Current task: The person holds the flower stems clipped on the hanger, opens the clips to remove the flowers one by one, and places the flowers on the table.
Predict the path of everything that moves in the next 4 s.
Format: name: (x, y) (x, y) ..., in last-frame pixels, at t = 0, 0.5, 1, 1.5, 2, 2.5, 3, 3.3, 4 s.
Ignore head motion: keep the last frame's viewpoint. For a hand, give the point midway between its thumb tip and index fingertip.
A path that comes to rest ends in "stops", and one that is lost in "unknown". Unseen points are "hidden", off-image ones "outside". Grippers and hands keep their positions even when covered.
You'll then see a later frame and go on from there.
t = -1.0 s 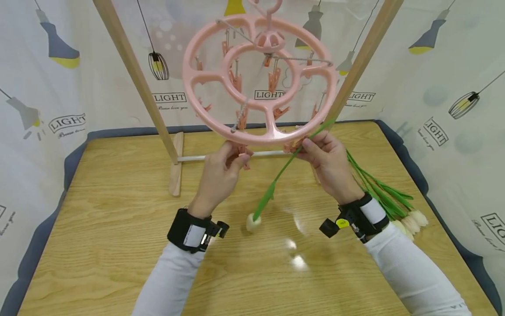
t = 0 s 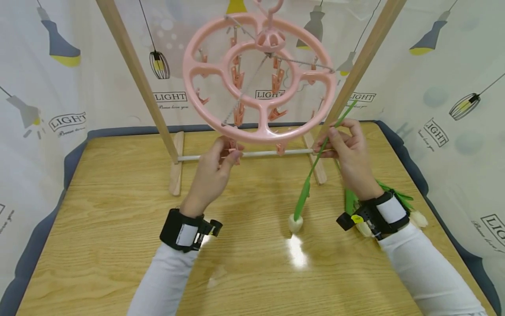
white tulip with green stem: (313, 167) (334, 160) (362, 153) (373, 143) (398, 140) (413, 153) (401, 161) (391, 167) (376, 176)
right hand: (327, 129) (353, 118) (369, 109) (383, 97) (395, 89) (399, 105) (380, 129) (373, 141) (359, 153)

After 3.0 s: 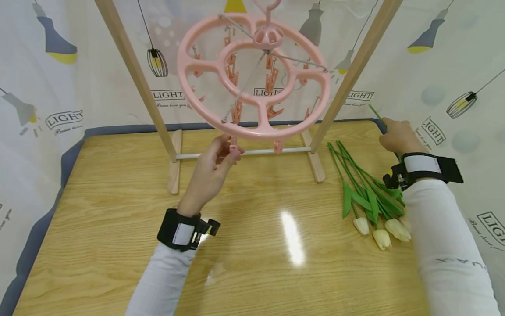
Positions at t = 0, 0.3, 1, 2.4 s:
white tulip with green stem: (398, 160) (389, 165) (374, 175) (368, 178)
right hand: (378, 128) (371, 139) (358, 151) (353, 154)

